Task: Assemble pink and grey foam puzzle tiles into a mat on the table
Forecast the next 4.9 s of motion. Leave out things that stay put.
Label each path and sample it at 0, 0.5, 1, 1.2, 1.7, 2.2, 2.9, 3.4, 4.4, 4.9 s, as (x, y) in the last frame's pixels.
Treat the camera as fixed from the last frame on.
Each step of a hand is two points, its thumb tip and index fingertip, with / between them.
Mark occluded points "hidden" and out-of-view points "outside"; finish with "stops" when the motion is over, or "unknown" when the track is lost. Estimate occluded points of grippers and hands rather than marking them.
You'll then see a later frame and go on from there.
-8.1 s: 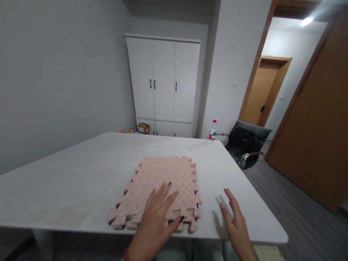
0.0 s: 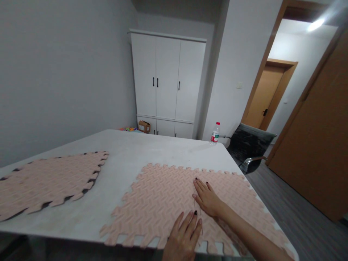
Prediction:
pink foam puzzle tile: (52, 180) (52, 180) (52, 180) (37, 186) (98, 145) (221, 159) (214, 157) stops
dark grey foam puzzle tile: hidden hidden hidden hidden (70, 173) (70, 173) (70, 173) (70, 173) hidden (109, 142)
left hand: (194, 242)/(203, 224) (194, 247)/(202, 227) (121, 196)/(119, 191) (85, 190)/(70, 198) (99, 159)/(95, 159) (202, 163)/(200, 160) (203, 166)/(199, 162) (207, 172)/(209, 167) unknown
right hand: (194, 196)/(194, 183) (193, 208)/(195, 189) (194, 212)/(194, 191) (194, 211)/(194, 191) (222, 183)/(216, 179) (243, 163)/(245, 161) (234, 167)/(235, 164) (227, 168)/(226, 162) (216, 173)/(219, 170) (215, 162)/(214, 159)

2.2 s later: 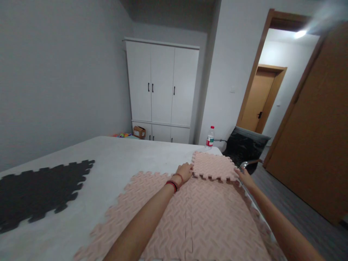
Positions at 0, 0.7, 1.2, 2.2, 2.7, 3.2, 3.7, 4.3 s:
pink foam puzzle tile: (215, 165) (208, 163) stops
dark grey foam puzzle tile: (41, 190) (41, 190) (41, 190) hidden (94, 152) (169, 161) (166, 160) (166, 159)
left hand: (194, 170)/(192, 167) (196, 174)/(192, 169) (200, 179)/(202, 173) unknown
right hand: (237, 168)/(239, 166) (228, 173)/(229, 170) (221, 174)/(220, 168) (210, 180)/(213, 177) (208, 169)/(207, 165) (186, 165)/(189, 159) (182, 166)/(185, 161) (182, 169)/(185, 162)

